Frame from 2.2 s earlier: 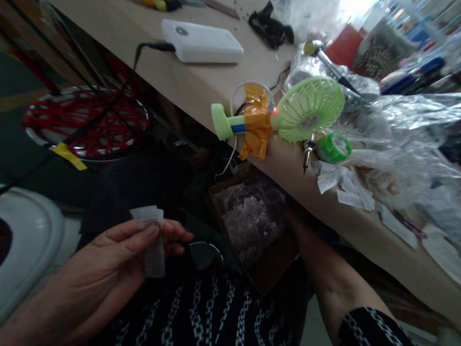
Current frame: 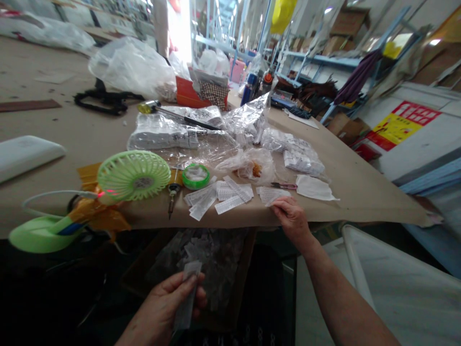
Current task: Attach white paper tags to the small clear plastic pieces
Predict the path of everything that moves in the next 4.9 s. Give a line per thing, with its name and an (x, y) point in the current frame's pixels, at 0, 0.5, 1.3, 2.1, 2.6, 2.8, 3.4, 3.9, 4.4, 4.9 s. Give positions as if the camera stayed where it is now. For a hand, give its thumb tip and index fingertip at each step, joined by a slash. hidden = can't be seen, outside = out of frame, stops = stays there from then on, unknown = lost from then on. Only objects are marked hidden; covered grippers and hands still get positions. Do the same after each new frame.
stack of white paper tags: (187, 294) (194, 287) (176, 289) (174, 323) (172, 330) (171, 329) (168, 324) (164, 316) (165, 294) (160, 307)
left hand: (203, 275)/(201, 279) (209, 268)/(214, 269) (183, 268)/(187, 271) (188, 296)/(196, 308) (187, 305)/(195, 311) (182, 306)/(192, 312) (184, 300)/(191, 311) (179, 289)/(184, 305) (177, 278)/(183, 291) (175, 284)/(181, 295)
right hand: (272, 208)/(269, 208) (215, 270)/(204, 272) (187, 315)/(174, 323) (186, 314)/(166, 290) (185, 313)/(171, 296) (185, 317)/(163, 291) (179, 303)/(174, 267) (185, 288)/(179, 260) (174, 276)/(168, 265) (174, 278)/(172, 263)

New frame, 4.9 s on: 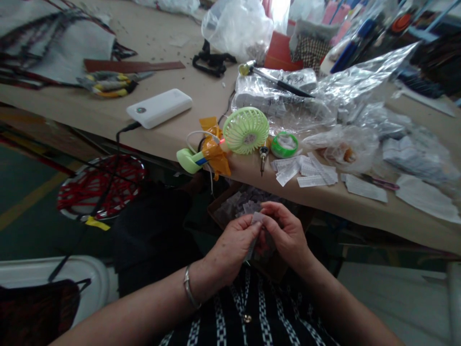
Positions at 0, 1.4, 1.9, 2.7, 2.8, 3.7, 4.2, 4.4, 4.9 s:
stack of white paper tags: (254, 234) (257, 192) (257, 190) (254, 207) (253, 206) (249, 221) hidden hidden hidden
stack of white paper tags: hidden hidden hidden hidden hidden (286, 169) (287, 169) (289, 168) (281, 199)
left hand: (266, 223)/(269, 233) (257, 180)/(261, 186) (256, 178)/(261, 184) (256, 192)/(260, 199) (252, 193)/(257, 200) (250, 203)/(252, 211) (251, 215)/(255, 209) (258, 211)/(262, 214) (292, 190)/(291, 193)
right hand: (265, 219)/(261, 208) (265, 181)/(264, 185) (265, 179)/(264, 182) (271, 194)/(267, 193) (282, 190)/(278, 186) (283, 186)/(286, 172) (288, 180)/(281, 178) (290, 178)/(284, 178) (287, 214)/(280, 216)

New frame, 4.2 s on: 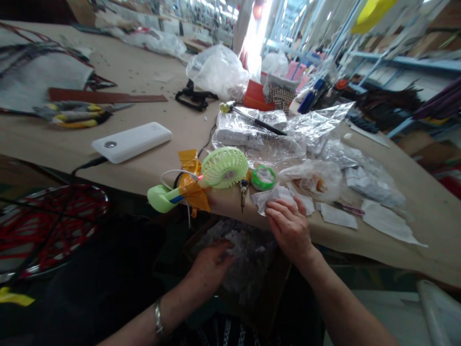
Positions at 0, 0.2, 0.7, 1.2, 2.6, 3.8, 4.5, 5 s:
stack of white paper tags: (268, 204) (270, 203) (264, 239) (261, 250) (262, 245) (263, 261) (254, 263) (261, 288)
left hand: (233, 256)/(238, 247) (241, 252)/(246, 254) (274, 228)/(273, 230) (271, 236)/(270, 241) (266, 240)/(269, 238) (272, 253)/(272, 249) (264, 250)/(265, 250) (276, 270)/(277, 284)
right hand: (269, 215)/(263, 212) (271, 214)/(266, 214) (271, 255)/(264, 259) (300, 210)/(299, 200) (266, 270)/(263, 255) (267, 280)/(259, 283) (260, 289)/(253, 276) (276, 277)/(255, 259)

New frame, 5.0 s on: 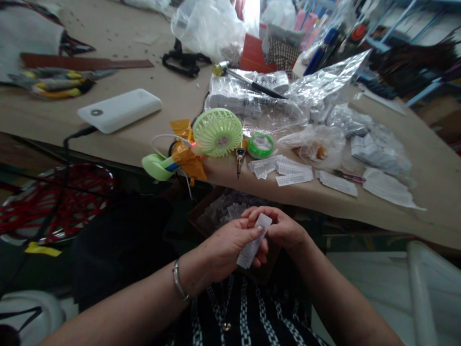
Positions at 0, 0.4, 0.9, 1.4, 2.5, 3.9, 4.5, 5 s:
stack of white paper tags: (254, 241) (249, 235) (241, 230) (235, 222) (232, 217) (234, 195) (234, 195) (226, 221)
left hand: (268, 227)/(269, 238) (260, 220)/(262, 230) (252, 218)/(254, 226) (242, 210)/(248, 218) (240, 208)/(243, 219) (232, 182)/(237, 186) (232, 182)/(237, 187) (227, 198)/(233, 195)
right hand: (268, 232)/(250, 220) (257, 222)/(251, 203) (253, 218)/(251, 199) (245, 205)/(244, 206) (241, 203)/(242, 205) (241, 183)/(239, 186) (239, 185)/(237, 186) (262, 184)/(261, 168)

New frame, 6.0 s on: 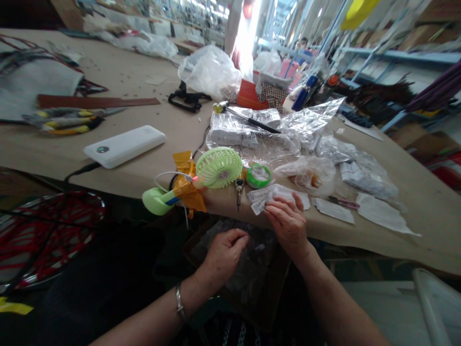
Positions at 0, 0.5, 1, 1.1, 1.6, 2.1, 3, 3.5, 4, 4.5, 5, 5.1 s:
stack of white paper tags: (262, 204) (256, 250) (255, 260) (255, 259) (260, 259) (262, 259) (259, 263) (252, 261) (252, 263) (256, 278) (249, 272) (248, 270)
left hand: (248, 238)/(253, 244) (264, 228)/(270, 232) (266, 242)/(265, 240) (267, 242)/(266, 244) (270, 247)/(275, 244) (272, 246)/(273, 246) (269, 246)/(271, 248) (261, 247)/(264, 247) (262, 251)/(265, 250) (269, 258)/(270, 269) (262, 253)/(263, 262) (262, 254)/(262, 260)
right hand: (269, 212)/(265, 210) (266, 264)/(256, 265) (294, 218)/(288, 212) (297, 218)/(290, 212) (267, 268)/(259, 272) (266, 270)/(256, 270) (341, 230)/(337, 225) (255, 276)/(248, 281) (255, 283)/(246, 283) (268, 263)/(251, 240) (259, 255)/(255, 233) (257, 256)/(251, 236)

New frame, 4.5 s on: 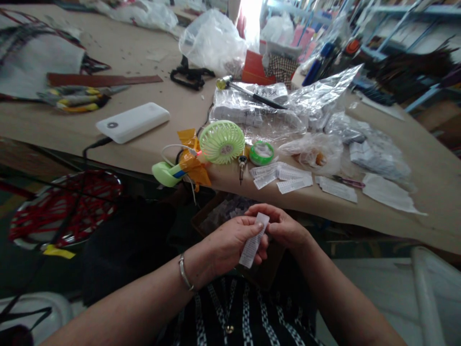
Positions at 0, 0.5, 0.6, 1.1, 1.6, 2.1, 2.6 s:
stack of white paper tags: (254, 240) (248, 235) (247, 234) (236, 228) (236, 210) (238, 200) (237, 198)
left hand: (267, 224)/(268, 234) (261, 221)/(261, 228) (260, 222)/(261, 227) (250, 213)/(251, 222) (240, 201)/(244, 206) (237, 190)/(242, 196) (236, 187)/(240, 196)
right hand: (266, 228)/(251, 211) (258, 222)/(255, 204) (256, 223)/(252, 207) (248, 210)/(247, 211) (242, 198)/(242, 200) (242, 190)/(242, 193) (242, 188)/(242, 191)

